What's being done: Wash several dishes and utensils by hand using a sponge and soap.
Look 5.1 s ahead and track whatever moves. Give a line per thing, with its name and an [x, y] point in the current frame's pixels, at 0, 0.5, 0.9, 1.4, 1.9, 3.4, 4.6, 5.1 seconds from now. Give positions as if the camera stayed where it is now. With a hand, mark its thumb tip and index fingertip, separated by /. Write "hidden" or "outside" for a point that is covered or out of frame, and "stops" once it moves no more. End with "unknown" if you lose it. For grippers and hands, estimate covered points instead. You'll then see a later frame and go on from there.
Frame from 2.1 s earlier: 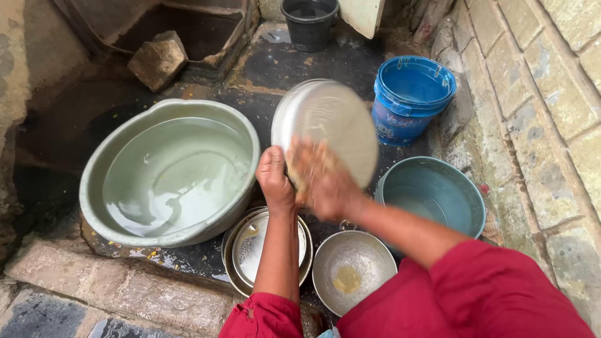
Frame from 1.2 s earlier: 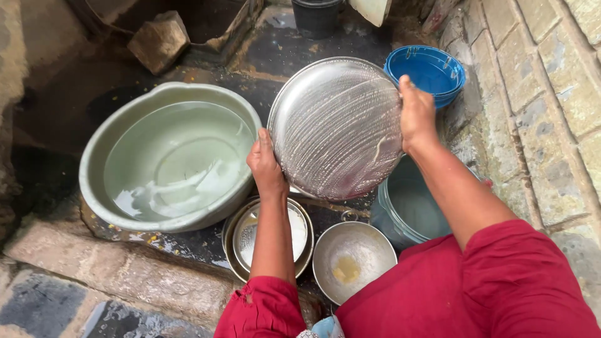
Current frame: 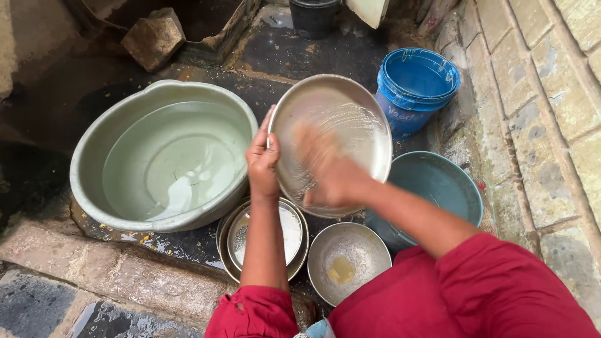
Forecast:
large round steel plate: [330, 145] [307, 135] [352, 149] [327, 144] [310, 131] [319, 153] [285, 223] [250, 235]
yellowish scrubbing sponge: [316, 148] [301, 174] [319, 126] [346, 103] [352, 122] [328, 121] [326, 189] [332, 178]
left hand: [276, 136]/[272, 109] [254, 131]/[249, 110] [303, 147]/[295, 121] [272, 136]/[266, 113] [260, 135]/[252, 114] [258, 143]/[254, 126] [246, 204]/[247, 197] [208, 250]/[206, 240]
right hand: [299, 200]/[302, 139] [292, 215]/[293, 161] [299, 155]/[305, 116] [325, 148]/[343, 93] [324, 154]/[349, 111] [303, 153]/[323, 109] [338, 192]/[326, 193] [351, 181]/[329, 178]

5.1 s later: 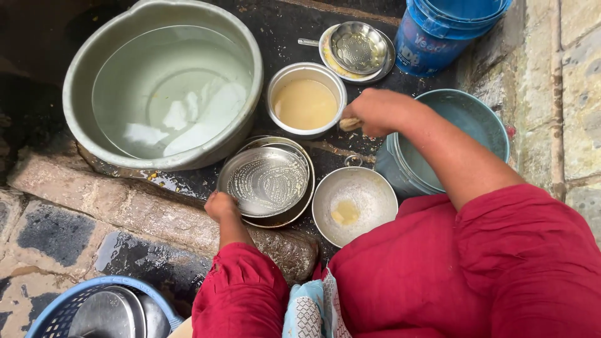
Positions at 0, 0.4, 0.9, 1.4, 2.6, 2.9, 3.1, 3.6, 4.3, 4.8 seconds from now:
yellowish scrubbing sponge: [350, 124] [367, 118] [385, 119] [392, 120] hidden hidden hidden hidden [328, 153] [331, 105]
two-handled metal wok: [354, 207] [354, 207] [361, 216] [298, 178] [268, 189] stops
scalloped patterned steel plate: [361, 50] [361, 50] [361, 50] [361, 50] [353, 53] [356, 53] [359, 56] [367, 82] [300, 119] [337, 109]
left hand: [222, 195]/[220, 186] [305, 177]/[297, 171] [327, 182]/[324, 177] [250, 157]/[249, 149] [257, 119]/[235, 126] [257, 120]/[235, 127] [257, 118]/[237, 124] [253, 116]/[236, 112] [300, 119]/[304, 115] [296, 101]/[286, 81]
right hand: [371, 128]/[346, 124] [392, 121]/[364, 117] [407, 122]/[380, 120] [412, 121]/[386, 118] [355, 94]/[350, 89] [355, 102]/[352, 87] [356, 103]/[353, 90] [351, 119]/[353, 112] [333, 156]/[331, 149] [339, 120]/[323, 93]

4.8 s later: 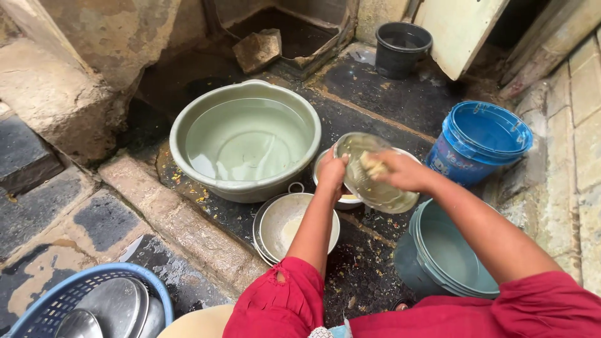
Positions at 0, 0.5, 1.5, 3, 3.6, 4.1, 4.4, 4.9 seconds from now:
yellowish scrubbing sponge: [373, 166] [391, 147] [370, 138] [335, 171] [348, 153] [358, 140] [369, 156] [355, 154]
scalloped patterned steel plate: [376, 173] [389, 175] [350, 153] [355, 162] [348, 154] [370, 174] [347, 157] [371, 167]
left hand: [346, 156]/[341, 141] [360, 149]/[362, 139] [322, 137]/[321, 126] [314, 143]/[315, 131] [308, 140]/[312, 131] [337, 155]/[336, 137] [318, 141]/[321, 129] [338, 146]/[339, 135]
right hand: [376, 178]/[368, 156] [380, 143]/[399, 123] [354, 150]/[371, 111] [329, 201]/[317, 153] [307, 198]/[313, 145] [331, 183]/[342, 126] [349, 171]/[382, 128] [325, 183]/[341, 137]

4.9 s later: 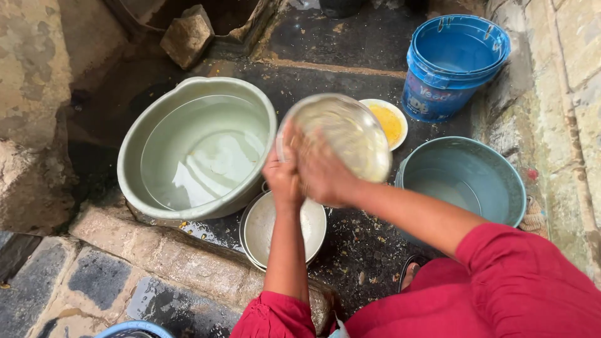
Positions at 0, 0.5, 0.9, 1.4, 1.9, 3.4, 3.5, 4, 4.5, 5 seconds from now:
yellowish scrubbing sponge: [312, 143] [321, 125] [312, 157] [292, 183] [359, 94] [340, 97] [321, 112] [370, 87] [329, 129] [364, 94]
scalloped patterned steel plate: [335, 147] [349, 154] [303, 140] [302, 143] [337, 144] [325, 137] [327, 136] [350, 147] [301, 132] [334, 144]
left hand: [288, 144]/[288, 129] [309, 147]/[304, 127] [261, 146]/[262, 136] [252, 148]/[257, 142] [282, 148]/[305, 165] [274, 151]/[296, 138] [280, 147]/[301, 136] [303, 141]/[311, 156] [254, 143]/[269, 131] [283, 148]/[288, 161]
right hand: [293, 183]/[289, 132] [305, 161]/[317, 100] [309, 194]/[302, 136] [298, 210]/[271, 163] [330, 111]/[359, 102] [326, 106]/[335, 71] [311, 121]/[319, 82] [361, 81]/[361, 83] [322, 136]/[330, 106] [364, 80]/[362, 97]

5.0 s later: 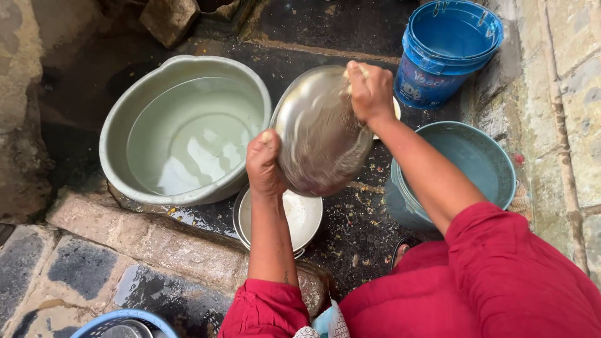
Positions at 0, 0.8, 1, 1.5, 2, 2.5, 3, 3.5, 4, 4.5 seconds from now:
yellowish scrubbing sponge: [353, 80] [261, 123] [313, 93] [343, 100] [268, 142] [290, 121] [312, 100] [302, 120] [297, 114] [292, 108]
scalloped patterned steel plate: [322, 131] [308, 131] [288, 123] [316, 157] [288, 139] [327, 168] [297, 135] [273, 122] [309, 125] [299, 137]
left hand: [271, 133]/[276, 146] [264, 135]/[271, 126] [245, 134]/[252, 144] [294, 138]/[297, 149] [248, 137]/[256, 132] [291, 138]/[301, 143] [259, 132]/[269, 131] [239, 132]/[246, 144] [263, 138]/[272, 129] [253, 135]/[262, 140]
right hand: [354, 65]/[350, 83] [279, 136]/[264, 108] [314, 115]/[320, 86] [334, 93]/[333, 105] [268, 169]/[266, 133] [319, 106]/[314, 107] [304, 117]/[308, 92] [294, 137]/[302, 104] [352, 67]/[348, 89] [281, 130]/[279, 100]

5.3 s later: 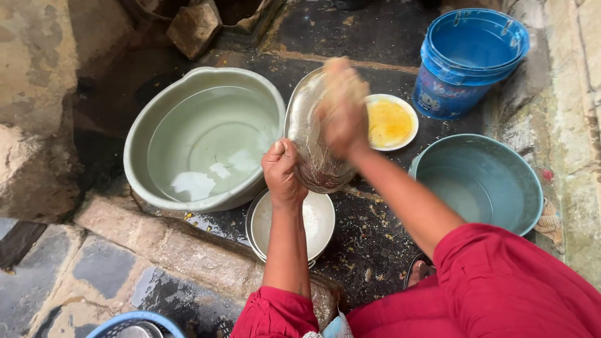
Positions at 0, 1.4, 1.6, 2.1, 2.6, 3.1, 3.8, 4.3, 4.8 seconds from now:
yellowish scrubbing sponge: [343, 86] [319, 125] [289, 164] [292, 162] [309, 145] [328, 150] [379, 184] [380, 176] hidden
scalloped patterned steel plate: [324, 130] [324, 149] [289, 139] [304, 144] [321, 155] [283, 165] [284, 225] stops
white plate with yellow residue: [387, 122] [387, 122] [387, 122] [387, 122] [387, 122] [387, 122] [387, 122] [387, 122] [383, 138]
left hand: [287, 140]/[291, 150] [283, 136]/[289, 127] [243, 138]/[250, 131] [262, 141]/[266, 133] [285, 139]/[288, 129] [242, 162]/[246, 158] [291, 190]/[273, 184] [320, 190]/[319, 183] [319, 192]/[318, 193]
right hand: [325, 105]/[335, 77] [293, 156]/[306, 109] [282, 205]/[271, 149] [283, 204]/[270, 154] [292, 178]/[288, 140] [317, 161]/[314, 154] [378, 170]/[378, 170] [385, 159]/[385, 161] [400, 162]/[406, 164]

